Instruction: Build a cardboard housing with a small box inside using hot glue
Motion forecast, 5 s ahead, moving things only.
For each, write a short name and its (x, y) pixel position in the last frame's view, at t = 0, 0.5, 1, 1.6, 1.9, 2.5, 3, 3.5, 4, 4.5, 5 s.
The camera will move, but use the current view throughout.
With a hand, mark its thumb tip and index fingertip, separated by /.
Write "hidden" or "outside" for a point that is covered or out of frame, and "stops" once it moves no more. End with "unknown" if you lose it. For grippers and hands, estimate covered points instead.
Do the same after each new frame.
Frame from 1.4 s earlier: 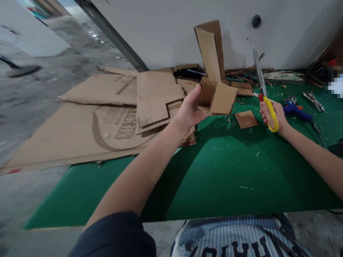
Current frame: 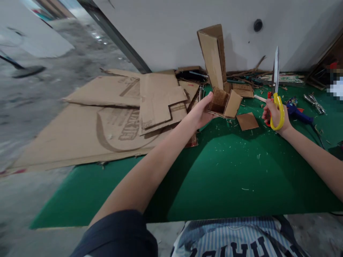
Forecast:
small open cardboard box: (224, 104) (224, 104) (224, 105) (227, 105) (228, 107) (227, 107) (230, 110) (227, 108) stops
red and yellow handled scissors: (275, 96) (274, 96) (274, 96) (272, 96) (272, 96) (272, 95) (271, 96) (270, 79) (258, 86) (258, 83) (252, 85)
left hand: (213, 92)/(223, 96) (215, 93)/(224, 98) (215, 93)/(223, 98) (218, 96)/(227, 99) (219, 96)/(226, 100) (218, 96)/(223, 98) (223, 107)/(221, 93) (222, 103)/(218, 90) (223, 105)/(219, 93) stops
right hand: (265, 97)/(264, 110) (264, 97)/(264, 110) (265, 97)/(264, 110) (260, 100)/(262, 110) (261, 101)/(263, 110) (260, 101)/(263, 110) (258, 102)/(262, 109) (259, 84)/(268, 96) (261, 92)/(267, 88) (264, 88)/(267, 82) (254, 88)/(254, 84)

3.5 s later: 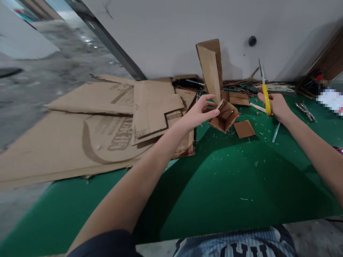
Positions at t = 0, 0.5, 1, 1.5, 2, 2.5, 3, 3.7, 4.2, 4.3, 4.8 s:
small open cardboard box: (224, 116) (224, 118) (225, 118) (224, 119) (221, 118) (227, 118) (230, 128) (222, 119) stops
red and yellow handled scissors: (265, 89) (253, 95) (253, 92) (248, 95) stops
small flat cardboard square: (244, 129) (244, 129) (244, 129) (244, 129) (242, 128) (246, 123) (231, 108) (228, 109) (229, 110) (229, 111) (220, 106)
left hand: (220, 112)/(216, 99) (221, 114)/(216, 102) (223, 115)/(218, 102) (220, 114)/(217, 102) (217, 122)/(217, 103) (227, 130)/(222, 109) (226, 135)/(225, 110) (224, 131)/(213, 102) (225, 133)/(218, 103) (225, 133)/(220, 105) (209, 117)/(215, 105)
right hand: (255, 94)/(263, 104) (256, 100)/(261, 96) (259, 96)/(261, 91) (250, 97)/(249, 93) (242, 138)/(240, 127) (246, 134)/(243, 125) (237, 121)/(229, 111) (228, 119)/(228, 113) (226, 122)/(228, 115) (226, 123)/(228, 115) (230, 119)/(224, 104)

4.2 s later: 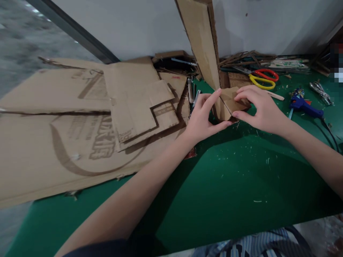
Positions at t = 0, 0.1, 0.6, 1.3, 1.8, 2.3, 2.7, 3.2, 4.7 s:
small open cardboard box: (225, 111) (225, 111) (223, 112) (219, 107) (230, 110) (231, 115) (233, 115) (233, 122) (241, 124)
small flat cardboard square: (234, 99) (235, 100) (223, 94) (233, 106) (226, 94) (231, 98) (233, 100) (236, 107) (238, 107)
left hand: (230, 127)/(220, 90) (230, 127)/(222, 92) (211, 110)/(216, 92) (205, 102)/(226, 98) (221, 114)/(216, 90) (227, 120)/(219, 90) (230, 124)/(221, 93) (228, 118)/(225, 102) (230, 125)/(229, 105)
right hand: (232, 115)/(234, 105) (232, 116)/(233, 105) (237, 111)/(227, 91) (226, 136)/(223, 84) (234, 133)/(231, 89) (236, 115)/(227, 96) (244, 109)/(234, 95) (237, 124)/(234, 102) (243, 123)/(231, 102)

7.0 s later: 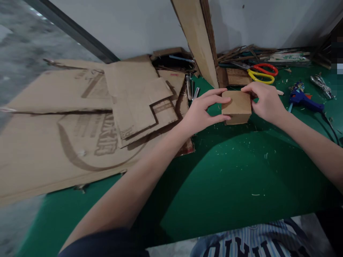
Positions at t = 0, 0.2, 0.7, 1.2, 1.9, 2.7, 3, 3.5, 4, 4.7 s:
small open cardboard box: (237, 119) (237, 119) (237, 119) (237, 119) (234, 106) (228, 81) (229, 86) (231, 96) (228, 105) (224, 108)
small flat cardboard square: (236, 102) (237, 102) (236, 101) (234, 96) (208, 101) stops
blue hot glue gun: (304, 99) (304, 99) (304, 99) (304, 99) (304, 99) (297, 95) (300, 95) (296, 90) (274, 100) (270, 102)
left hand: (230, 122)/(230, 101) (230, 121)/(230, 101) (231, 121)/(231, 100) (227, 111)/(224, 92) (221, 116)/(215, 81) (228, 113)/(212, 69) (229, 117)/(217, 70) (226, 119)/(222, 78) (220, 123)/(221, 87) (217, 124)/(218, 95)
right hand: (246, 97)/(239, 95) (245, 96)/(239, 94) (247, 96)/(241, 94) (246, 101)/(238, 86) (247, 104)/(249, 101) (302, 104)/(306, 93) (301, 103)/(305, 99) (281, 95)/(281, 91) (260, 110)/(265, 114) (258, 112)/(263, 114)

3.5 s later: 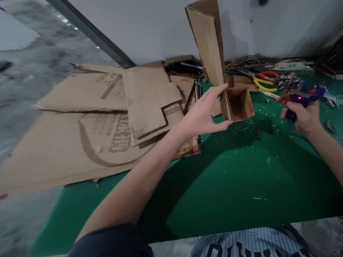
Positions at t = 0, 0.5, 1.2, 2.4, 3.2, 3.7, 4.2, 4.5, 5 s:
small open cardboard box: (238, 104) (234, 111) (231, 115) stops
blue hot glue gun: (299, 99) (278, 108) (274, 109) (273, 110) (272, 112) (272, 114) (272, 116) (272, 117) (272, 119)
left hand: (232, 124)/(229, 86) (226, 127)/(228, 94) (223, 128)/(225, 101) (222, 128)/(224, 102) stops
right hand: (285, 103)/(284, 99) (263, 117)/(268, 120) (262, 118)/(267, 120) (259, 120)/(267, 122) (260, 122)/(267, 124) (260, 123)/(267, 125) (259, 125)/(267, 126) (259, 126)/(269, 128) (260, 129)/(269, 127)

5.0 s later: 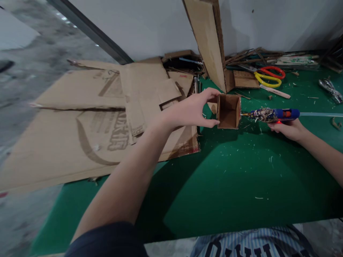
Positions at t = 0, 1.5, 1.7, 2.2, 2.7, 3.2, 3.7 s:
right hand: (262, 127)/(271, 125) (263, 126)/(272, 125) (262, 125)/(271, 124) (262, 124)/(271, 124) stops

